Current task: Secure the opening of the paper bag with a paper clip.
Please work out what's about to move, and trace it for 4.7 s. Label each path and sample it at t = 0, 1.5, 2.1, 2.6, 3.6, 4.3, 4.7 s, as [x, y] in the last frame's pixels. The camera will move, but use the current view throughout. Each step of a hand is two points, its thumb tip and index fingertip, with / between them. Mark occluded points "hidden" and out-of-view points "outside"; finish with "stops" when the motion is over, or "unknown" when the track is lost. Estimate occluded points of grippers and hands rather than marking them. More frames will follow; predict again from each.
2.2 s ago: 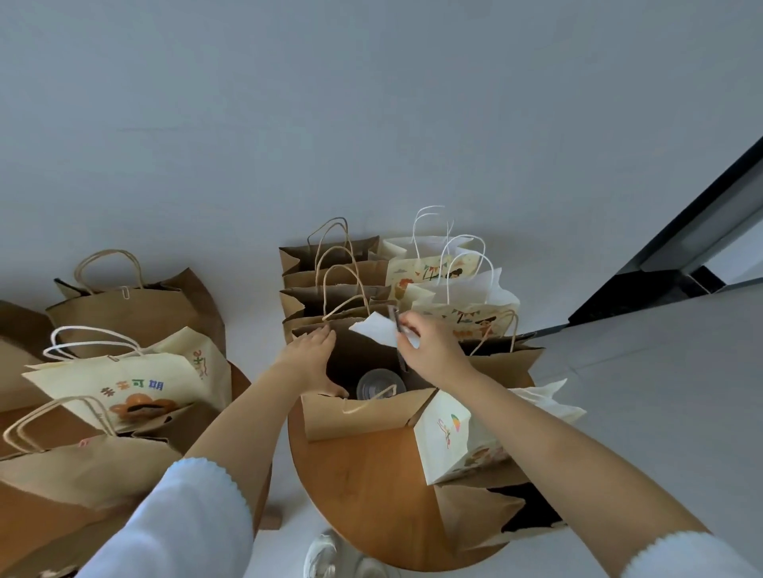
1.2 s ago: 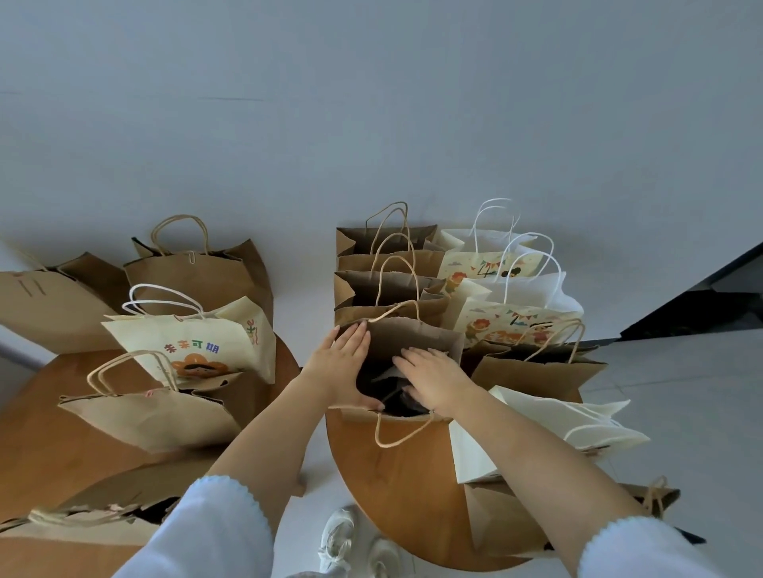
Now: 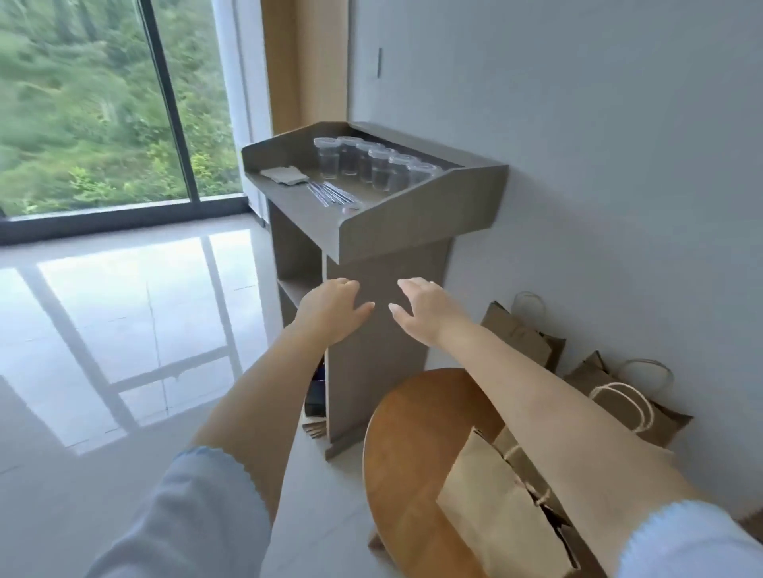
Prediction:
pink paper clip: hidden hidden [355, 210] [386, 178] outside outside outside
left hand: [372, 299]/[350, 298] [332, 202]/[330, 201] [334, 201]/[333, 201] [365, 180]/[368, 182] [614, 466]/[626, 463] outside outside
right hand: [392, 302]/[400, 278] [356, 210]/[356, 212] [356, 206]/[360, 210] [391, 176]/[392, 173] outside outside outside

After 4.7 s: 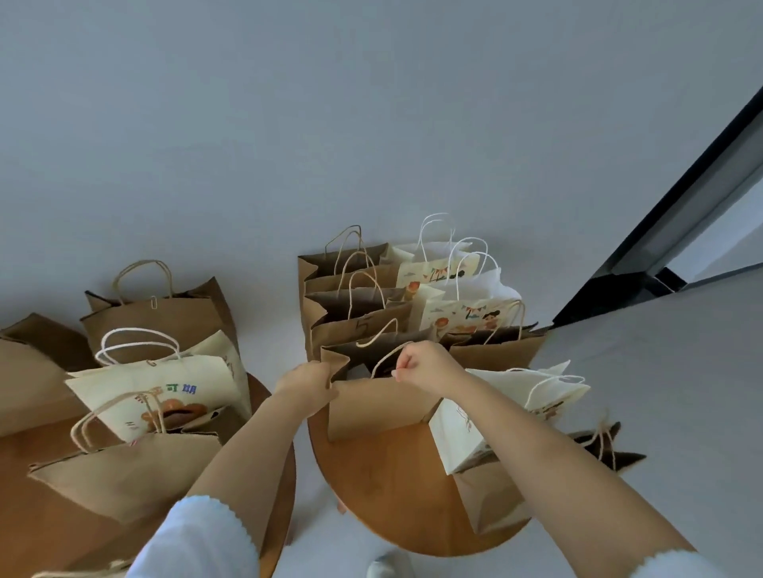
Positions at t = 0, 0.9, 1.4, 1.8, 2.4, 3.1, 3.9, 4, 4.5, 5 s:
plain brown paper bag: [377, 391] [387, 386] [391, 384] [389, 384] [386, 384] [381, 387] [387, 394] [386, 393] [290, 315] hidden
pink paper clip: [395, 374] [390, 357] [393, 352] [388, 350] [385, 354] [382, 358] [381, 361] [375, 349] [234, 174] hidden
left hand: [338, 381]/[332, 369] [367, 366]/[365, 343] [377, 356]/[374, 358] [376, 354]/[370, 360] [375, 353]/[368, 361] [370, 352]/[365, 361] [355, 364]/[357, 358] [349, 353]/[350, 347] [183, 197]/[164, 185] unknown
right hand: [393, 371]/[395, 372] [389, 353]/[384, 350] [396, 343]/[388, 338] [390, 340]/[382, 336] [387, 344]/[378, 347] [409, 377]/[386, 353] [414, 358]/[414, 359] [413, 352]/[417, 357] [320, 185]/[340, 174] outside

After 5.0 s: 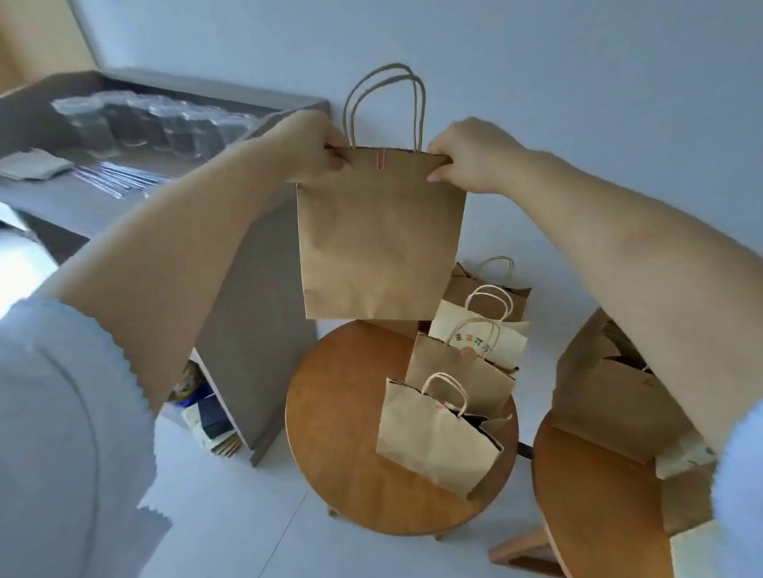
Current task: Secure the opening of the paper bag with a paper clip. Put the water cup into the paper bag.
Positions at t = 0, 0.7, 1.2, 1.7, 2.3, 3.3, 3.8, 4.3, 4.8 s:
plain brown paper bag: [379, 234] [340, 325] [369, 331] [376, 331] [378, 322] stops
pink paper clip: [381, 158] [336, 280] [367, 283] [374, 286] hidden hidden hidden hidden hidden
left hand: [337, 163]/[331, 169] [313, 276]/[319, 277] [350, 273]/[354, 278] [351, 277]/[359, 285] [339, 185]/[340, 182] outside [20, 136]/[18, 142] [40, 121]/[41, 125] [49, 124]/[49, 126]
right hand: [432, 176]/[446, 176] [363, 280]/[366, 283] [389, 284]/[392, 289] [393, 289]/[393, 290] [363, 182]/[369, 168] [27, 160]/[48, 149] [49, 122]/[67, 112] [51, 111]/[75, 87] [58, 120]/[86, 97]

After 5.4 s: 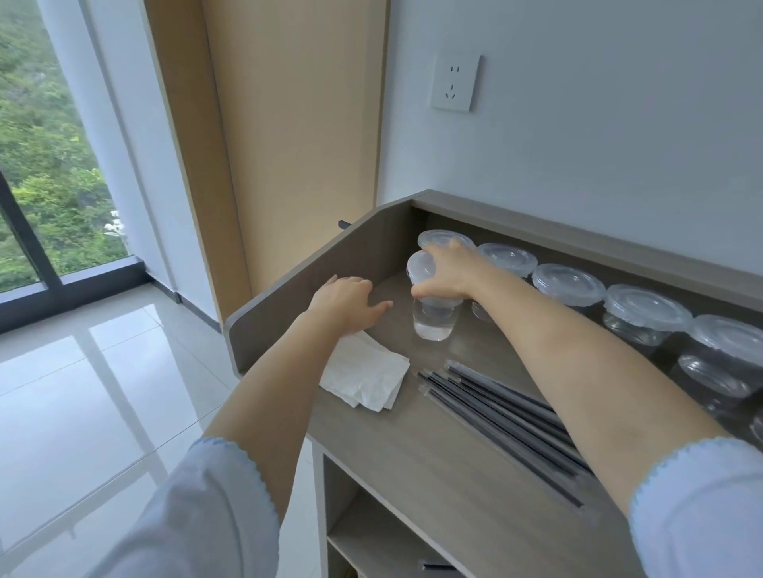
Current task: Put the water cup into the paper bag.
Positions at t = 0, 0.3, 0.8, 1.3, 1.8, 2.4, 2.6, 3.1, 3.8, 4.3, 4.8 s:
clear lidded water cup: [435, 298] [506, 313] outside hidden hidden hidden hidden hidden hidden hidden hidden
left hand: [390, 296]/[366, 291] [454, 320]/[432, 307] outside unknown
right hand: [418, 290]/[423, 248] [478, 299]/[513, 244] unknown

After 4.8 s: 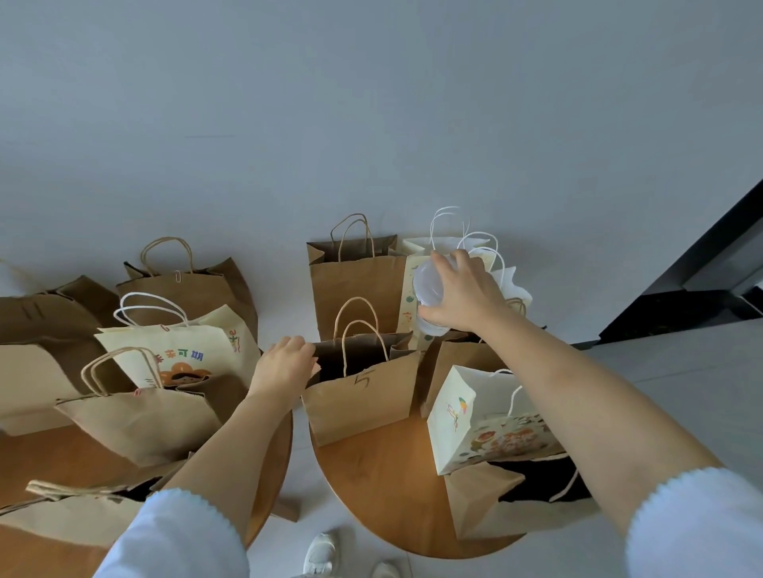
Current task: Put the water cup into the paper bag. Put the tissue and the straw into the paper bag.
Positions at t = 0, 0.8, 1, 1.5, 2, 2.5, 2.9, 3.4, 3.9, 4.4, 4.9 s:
clear lidded water cup: [433, 296] [364, 330] [352, 356] [358, 365] [363, 390] [366, 399] [364, 389] [369, 402] hidden hidden hidden
brown paper bag marked 5: [361, 391] [363, 389] [357, 386] [348, 379] [352, 373] [351, 363] [352, 366] [362, 412] hidden hidden hidden
left hand: [315, 350]/[314, 341] [354, 404]/[331, 341] [352, 408]/[330, 340] [344, 412]/[331, 341] [348, 406]/[337, 336] [348, 404]/[340, 337] [342, 399]/[330, 346] [246, 325]/[221, 291] outside unknown
right hand: [419, 307]/[432, 250] [372, 362]/[348, 293] [359, 384]/[327, 331] [367, 386]/[337, 340] [383, 396]/[341, 378] [386, 407]/[349, 388] [360, 394]/[346, 362] [274, 309]/[269, 291] outside unknown

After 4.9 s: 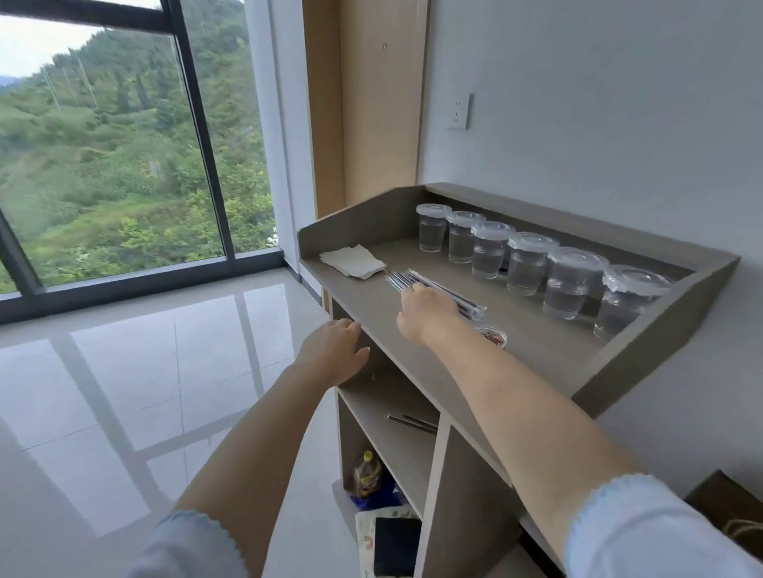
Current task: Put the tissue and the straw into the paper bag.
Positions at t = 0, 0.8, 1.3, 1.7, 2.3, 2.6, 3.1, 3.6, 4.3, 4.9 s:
white tissue: [353, 261] [353, 261] [357, 259] [356, 260] [360, 262] [361, 260] [362, 221] [406, 244] [421, 251] [520, 229]
wrapped black straw: hidden [438, 284] [415, 275] [416, 275] [417, 268] [416, 271] [414, 250] [407, 233] [421, 238] [558, 212]
left hand: [368, 340]/[358, 324] [360, 266]/[358, 263] [363, 277]/[362, 262] [356, 267]/[359, 265] [348, 260]/[356, 259] [362, 261]/[357, 265] [356, 209]/[350, 219] [406, 226]/[410, 224] [421, 242]/[420, 232] [483, 261]/[491, 261]
right hand: [402, 307]/[408, 293] [403, 282]/[406, 284] [405, 266]/[403, 268] [402, 264]/[406, 269] [404, 254]/[405, 255] [404, 258]/[406, 259] [406, 226]/[409, 226] [420, 213]/[423, 211] [421, 230]/[422, 229] [557, 217]/[554, 220]

